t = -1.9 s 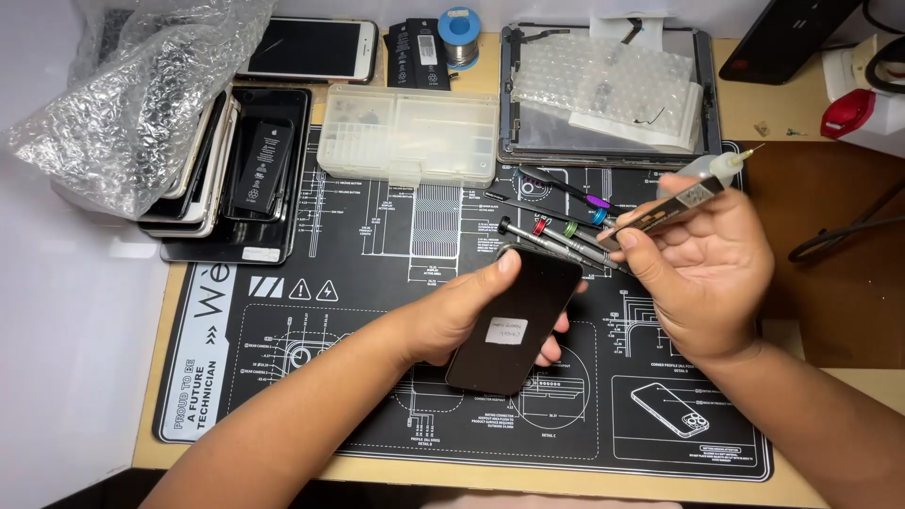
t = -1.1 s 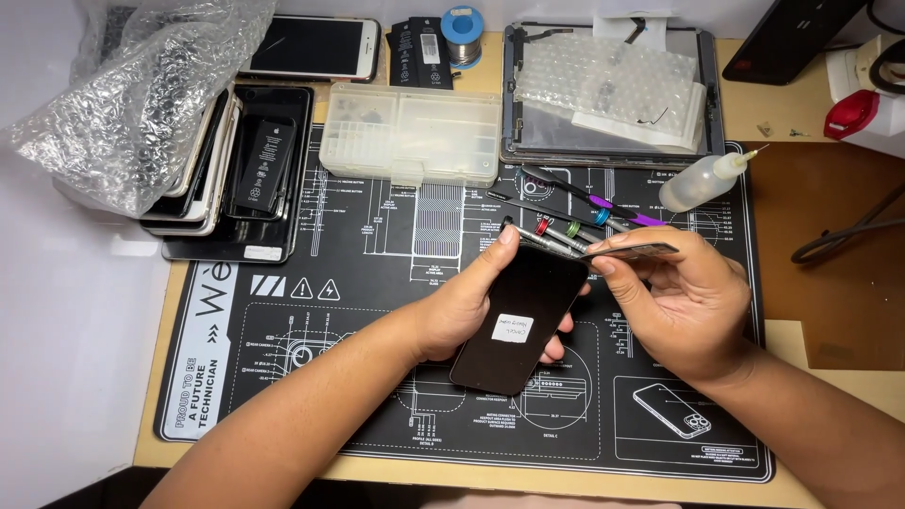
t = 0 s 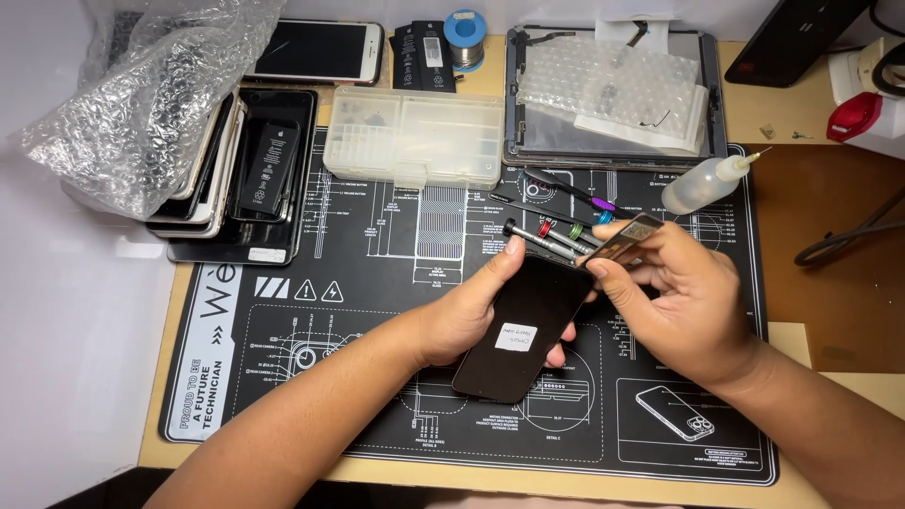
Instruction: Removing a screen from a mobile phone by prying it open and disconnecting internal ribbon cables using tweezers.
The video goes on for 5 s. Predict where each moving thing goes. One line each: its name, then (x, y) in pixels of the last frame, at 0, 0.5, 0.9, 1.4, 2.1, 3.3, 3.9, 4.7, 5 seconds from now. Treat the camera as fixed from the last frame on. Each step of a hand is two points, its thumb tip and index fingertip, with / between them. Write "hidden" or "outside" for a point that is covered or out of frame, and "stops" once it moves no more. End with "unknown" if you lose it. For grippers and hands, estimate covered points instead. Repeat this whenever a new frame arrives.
black smartphone with white sticker: (522, 328) (521, 330) (519, 329) (519, 327) (544, 300) (563, 304) (559, 296) (566, 303) (572, 303)
flat metal pry tool with QR code: (621, 242) (625, 229) (629, 231) (635, 231) (637, 227) (691, 314) (689, 309) (674, 328) (659, 326)
left hand: (516, 236)/(591, 300) (517, 239)/(592, 306) (555, 319)/(572, 307) (555, 332)/(570, 313) (578, 335)/(554, 246) (589, 306)/(565, 288) (579, 291)/(561, 291) (558, 312)/(559, 281) (556, 303)/(561, 277)
right hand: (598, 268)/(601, 232) (601, 266)/(592, 246) (598, 268)/(594, 250) (606, 267)/(602, 246) (606, 257)/(606, 232) (632, 320)/(654, 303) (624, 315)/(646, 298) (614, 332)/(638, 317) (606, 332)/(622, 315)

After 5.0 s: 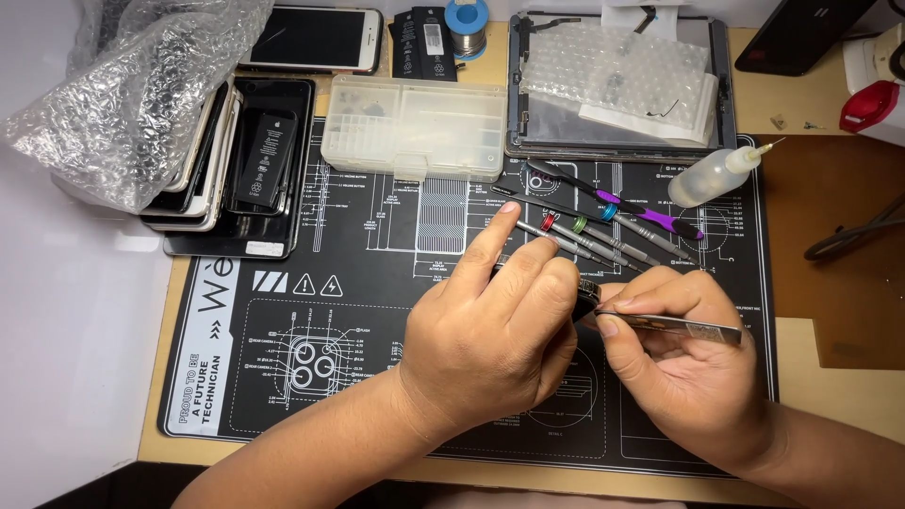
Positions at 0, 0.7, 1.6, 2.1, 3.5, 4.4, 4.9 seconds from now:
flat metal pry tool with QR code: (665, 324) (651, 329) (634, 337) (613, 339) (602, 271) (602, 271) hidden
left hand: (559, 301)/(564, 274) (551, 293)/(553, 269) (549, 293)/(551, 269) (549, 288)/(546, 272) (532, 293)/(542, 276) (524, 251)/(527, 268) (522, 257)/(513, 279)
right hand: (610, 329)/(626, 312) (601, 334)/(614, 318) (585, 341)/(595, 331) (570, 344)/(584, 345) (616, 324)/(584, 294) (631, 336)/(621, 300) (634, 325)/(630, 297)

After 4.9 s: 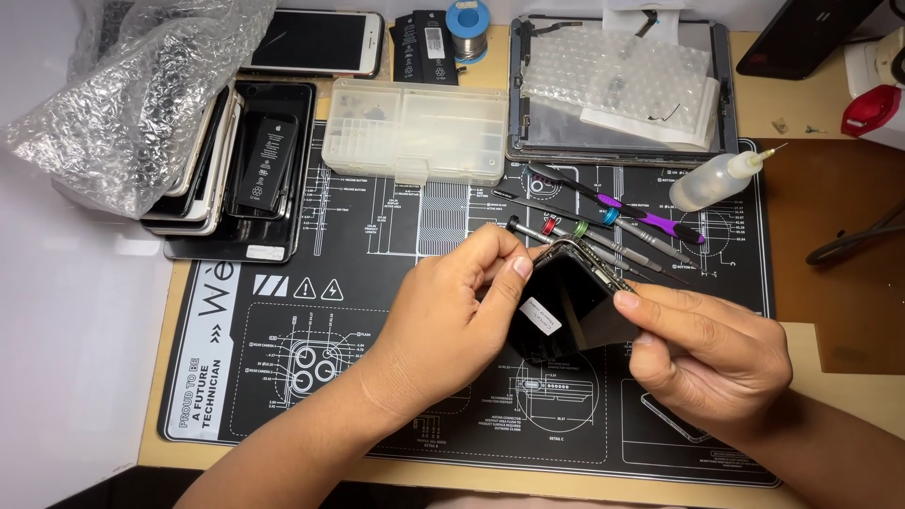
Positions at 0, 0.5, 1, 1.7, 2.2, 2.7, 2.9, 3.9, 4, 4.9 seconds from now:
black smartphone with white sticker: (566, 301) (575, 279) (560, 276) (553, 276) (543, 289) (541, 303) (540, 305) (518, 321) (519, 321) (512, 317)
left hand: (523, 261)/(515, 283) (582, 333)/(543, 227) (576, 324)/(529, 231) (558, 322)/(532, 231) (539, 335)/(525, 240) (536, 345)/(516, 284) (535, 348)/(517, 290) (508, 301)/(519, 276) (488, 319)/(519, 276) (448, 293)/(504, 269)
right hand: (637, 330)/(632, 302) (647, 281)/(638, 251) (635, 279)/(626, 246) (625, 278)/(617, 250) (594, 307)/(579, 239) (587, 336)/(567, 270) (582, 339)/(572, 271) (573, 334)/(577, 267) (572, 334)/(585, 293) (568, 345)/(582, 298)

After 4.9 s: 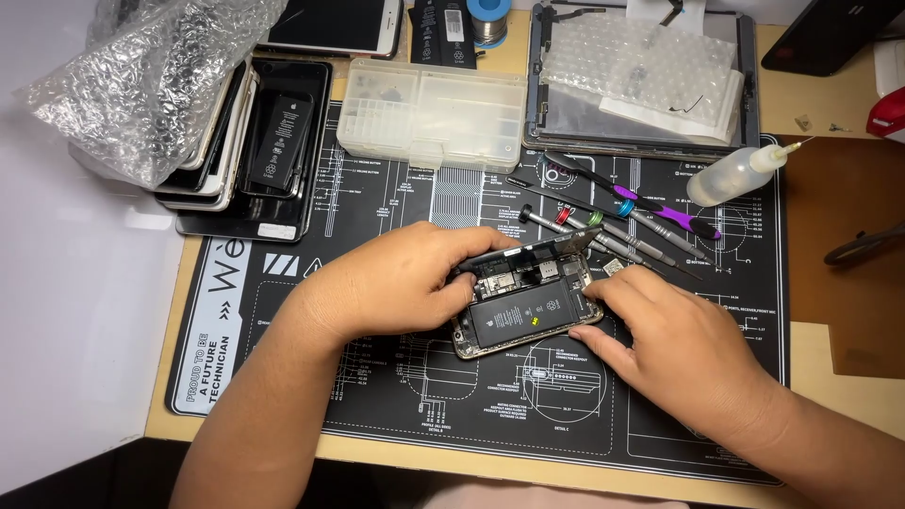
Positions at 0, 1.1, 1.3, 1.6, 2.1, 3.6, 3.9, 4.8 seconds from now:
left hand: (461, 278)/(517, 256) (429, 289)/(517, 231) (427, 288)/(517, 230) (434, 286)/(502, 241) (436, 282)/(517, 235) (447, 262)/(524, 219) (450, 259)/(523, 232) (448, 257)/(521, 232)
right hand: (578, 336)/(594, 290) (577, 335)/(600, 302) (578, 334)/(599, 303) (575, 332)/(598, 300) (577, 338)/(595, 302) (557, 341)/(590, 346) stops

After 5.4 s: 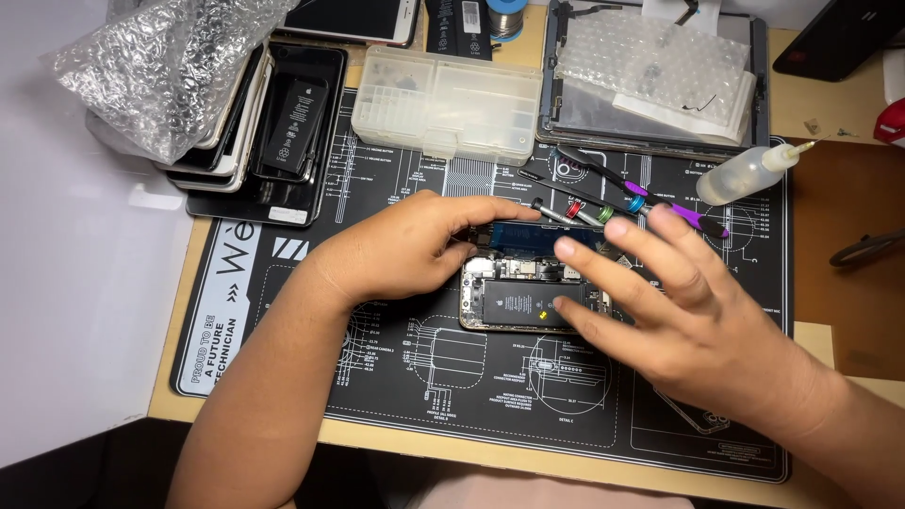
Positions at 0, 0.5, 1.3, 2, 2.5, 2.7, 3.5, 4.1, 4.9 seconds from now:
left hand: (465, 245)/(538, 217) (466, 248)/(529, 215) (462, 248)/(531, 218) (470, 244)/(488, 246) (449, 247)/(502, 243) (449, 253)/(511, 232) (466, 251)/(512, 227) (466, 250)/(506, 231) (465, 248)/(502, 241)
right hand: (583, 314)/(559, 298) (577, 270)/(545, 276) (572, 277)/(539, 275) (550, 285)/(526, 287) (545, 299)/(528, 296) (550, 302)/(522, 298) (567, 268)/(561, 273) (566, 265)/(545, 269) (580, 263)/(541, 270)

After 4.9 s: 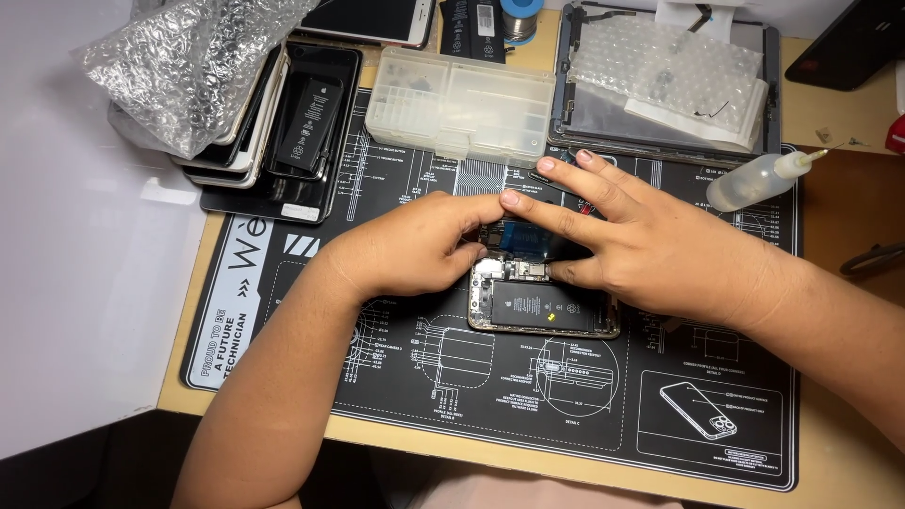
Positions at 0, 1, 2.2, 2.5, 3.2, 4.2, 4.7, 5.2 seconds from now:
left hand: (476, 246)/(514, 240) (479, 247)/(519, 231) (483, 248)/(530, 224) stops
right hand: (590, 263)/(551, 270) (552, 276)/(542, 279) (562, 287)/(563, 290) (555, 294)/(544, 286) (546, 289)/(539, 282) (543, 281)/(547, 281) (543, 281)/(549, 281) (554, 282)/(547, 280)

